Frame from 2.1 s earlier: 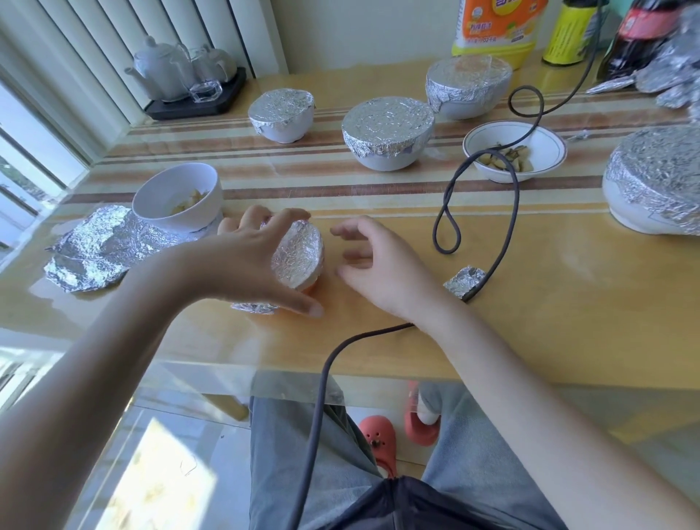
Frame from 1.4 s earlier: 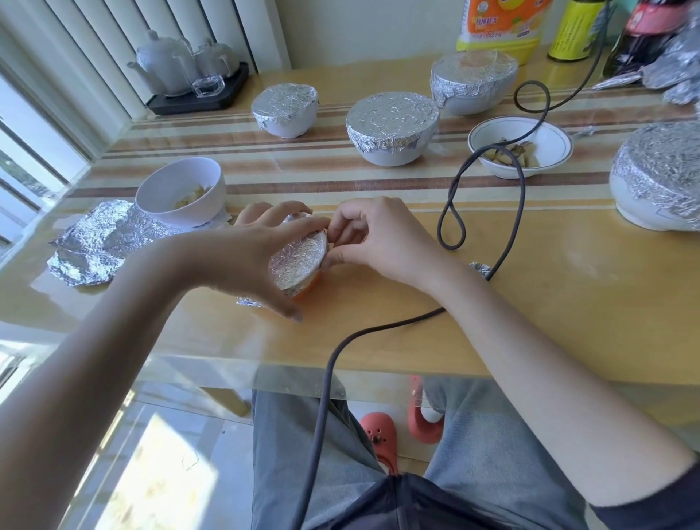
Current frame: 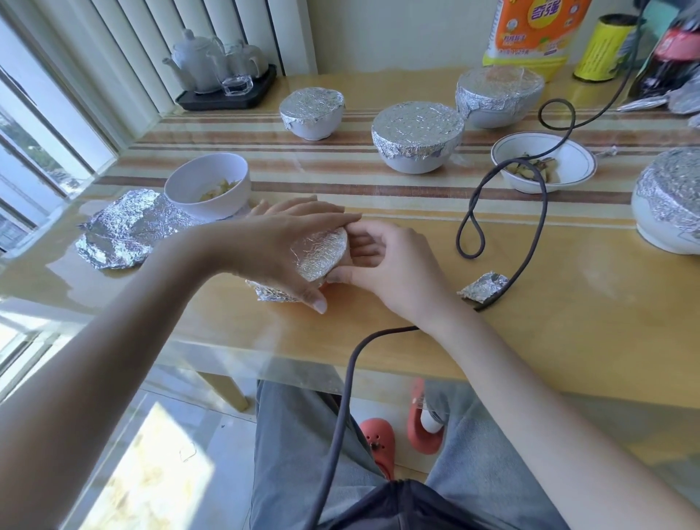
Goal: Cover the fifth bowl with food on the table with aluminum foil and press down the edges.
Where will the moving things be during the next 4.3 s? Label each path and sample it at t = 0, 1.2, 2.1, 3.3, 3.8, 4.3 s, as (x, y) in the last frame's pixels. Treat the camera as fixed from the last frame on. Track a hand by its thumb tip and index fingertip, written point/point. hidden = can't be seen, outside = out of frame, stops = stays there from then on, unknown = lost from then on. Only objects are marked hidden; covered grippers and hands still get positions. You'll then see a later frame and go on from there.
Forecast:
left hand: (328, 316)/(365, 209) (329, 310)/(363, 218) (344, 322)/(359, 195) (328, 325)/(350, 246) (332, 315)/(349, 244) (296, 325)/(348, 213)
right hand: (324, 278)/(335, 233) (340, 250)/(357, 246) (334, 288)/(333, 248) (339, 267)/(347, 258) (372, 292)/(334, 247) (314, 304)/(339, 252)

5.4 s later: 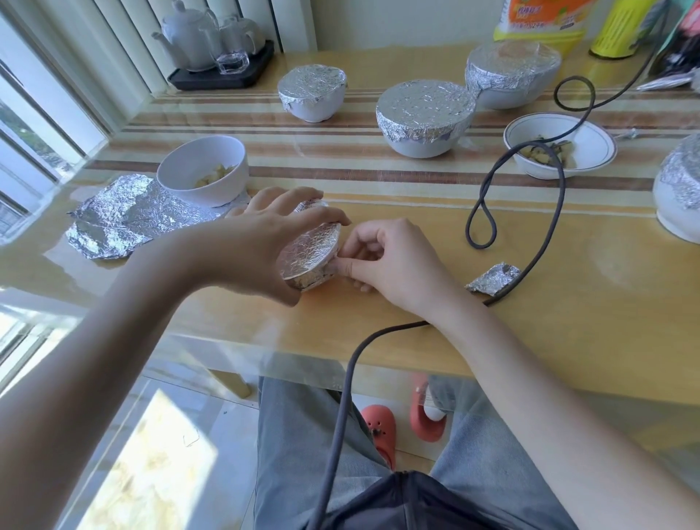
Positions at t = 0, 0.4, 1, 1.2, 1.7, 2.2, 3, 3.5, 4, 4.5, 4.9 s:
left hand: (296, 302)/(349, 219) (300, 299)/(350, 218) (296, 300)/(347, 218) (301, 300)/(345, 213) (303, 298)/(339, 212) (321, 285)/(343, 204) (343, 247)/(350, 223) (329, 286)/(358, 204) (323, 278)/(352, 216) (330, 278)/(346, 215) (332, 274)/(346, 214)
right hand: (325, 264)/(344, 269) (336, 277)/(348, 257) (334, 253)/(356, 250) (333, 262)/(336, 228) (334, 249)/(332, 249) (346, 259)/(353, 241) (331, 253)/(349, 258) (336, 250)/(350, 245) (335, 260)/(348, 238) (345, 247)/(361, 245) (347, 258)/(349, 259)

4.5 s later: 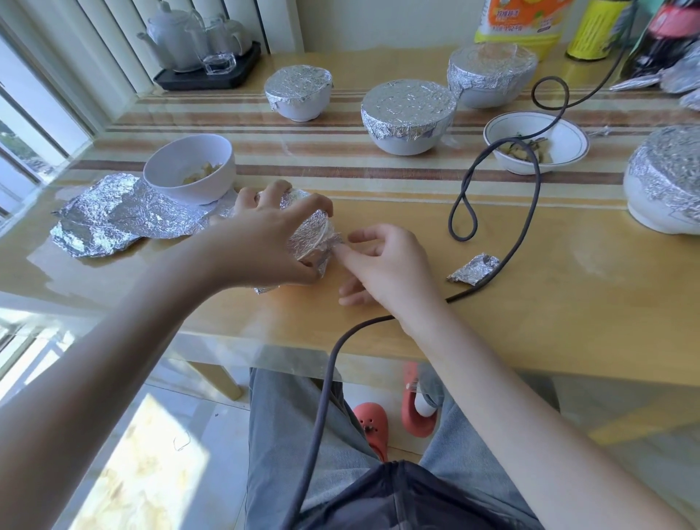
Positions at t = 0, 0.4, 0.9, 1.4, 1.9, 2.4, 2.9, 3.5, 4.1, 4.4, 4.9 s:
left hand: (317, 271)/(332, 210) (319, 268)/(332, 209) (320, 269)/(333, 209) (321, 269)/(333, 209) (322, 274)/(333, 208) (323, 276)/(336, 210) (315, 270)/(335, 210) (313, 263)/(320, 201) (319, 254)/(315, 194) (348, 260)/(324, 166) (325, 274)/(332, 192)
right hand: (332, 240)/(348, 239) (334, 251)/(336, 253) (355, 254)/(361, 241) (326, 245)/(333, 242) (325, 232)/(331, 236) (324, 242)/(332, 235) (352, 246)/(345, 230) (339, 268)/(345, 192) (372, 259)/(360, 200) (346, 262)/(337, 212) (317, 240)/(326, 240)

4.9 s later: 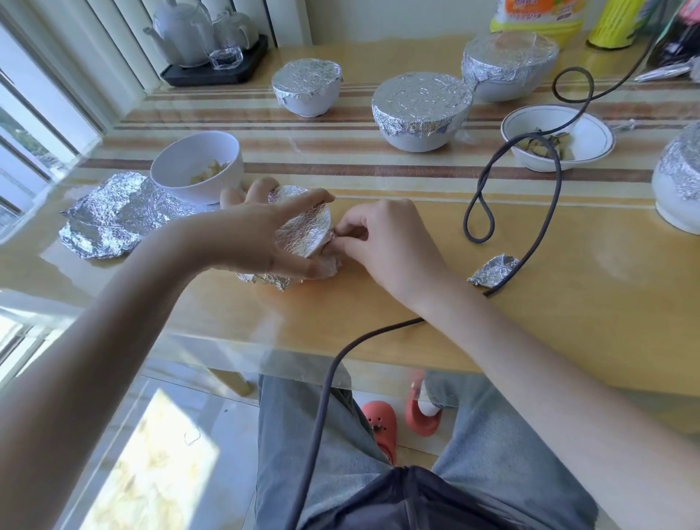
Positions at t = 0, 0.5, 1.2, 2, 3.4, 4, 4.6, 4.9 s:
left hand: (335, 278)/(343, 192) (326, 277)/(337, 193) (334, 271)/(333, 189) (327, 271)/(329, 189) (308, 282)/(338, 191) (308, 280)/(334, 188) (348, 273)/(325, 174) (297, 320)/(360, 197)
right hand: (327, 241)/(336, 242) (323, 248)/(349, 228) (346, 257)/(336, 203) (332, 253)/(340, 233) (335, 245)/(337, 239) (333, 245)/(316, 208) (350, 266)/(361, 208) (297, 296)/(338, 237)

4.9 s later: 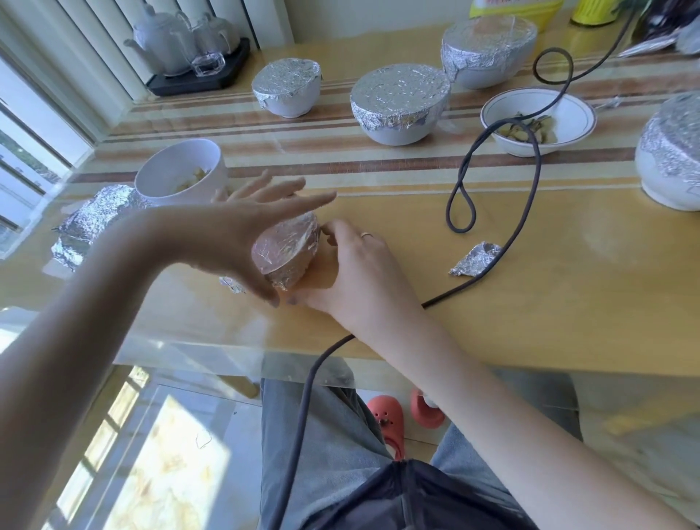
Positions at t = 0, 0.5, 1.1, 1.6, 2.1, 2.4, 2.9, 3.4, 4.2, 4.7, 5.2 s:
left hand: (282, 321)/(338, 195) (282, 299)/(343, 213) (278, 295)/(332, 220) (281, 294)/(330, 216) (295, 326)/(316, 167) (280, 308)/(337, 202) (288, 296)/(336, 207) (295, 289)/(330, 210) (279, 307)/(328, 203) unknown
right hand: (281, 298)/(320, 236) (298, 266)/(318, 240) (311, 251)/(337, 236) (298, 257)/(346, 233) (304, 299)/(336, 263) (283, 282)/(315, 255) (306, 263)/(325, 264) (300, 255)/(338, 241) (278, 278)/(317, 239) unknown

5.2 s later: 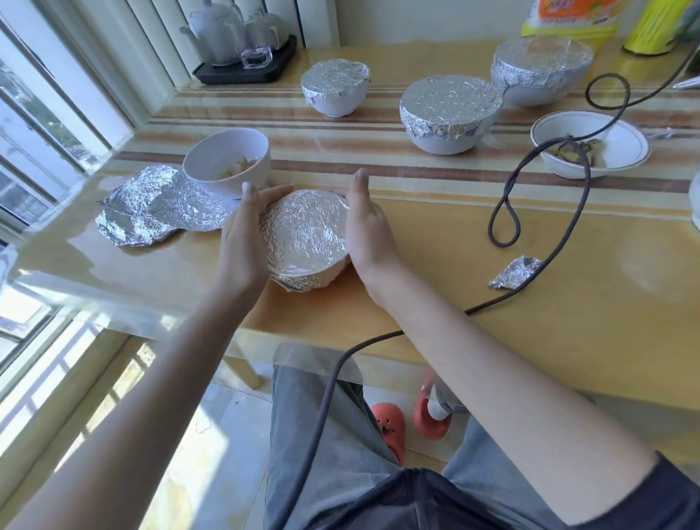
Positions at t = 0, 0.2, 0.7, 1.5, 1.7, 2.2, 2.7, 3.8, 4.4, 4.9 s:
small bowl covered with aluminum foil: (305, 237) (307, 237) (307, 237) (314, 228) (314, 228) (322, 228) (327, 227) (328, 232) (333, 229) (318, 230)
left hand: (246, 181)/(299, 186) (246, 184)/(293, 189) (252, 190)/(283, 187) (244, 174)/(310, 190) (246, 179)/(310, 192) (343, 292)/(377, 177) (348, 276)/(380, 197) (327, 295)/(388, 188) (360, 291)/(380, 178) (253, 175)/(309, 187)
right hand: (356, 168)/(334, 186) (341, 166)/(321, 190) (395, 226)/(373, 200) (353, 159)/(330, 188) (359, 160)/(328, 200) (339, 285)/(380, 161) (354, 276)/(387, 167) (344, 267)/(376, 247) (382, 242)/(387, 244) (354, 166)/(330, 182)

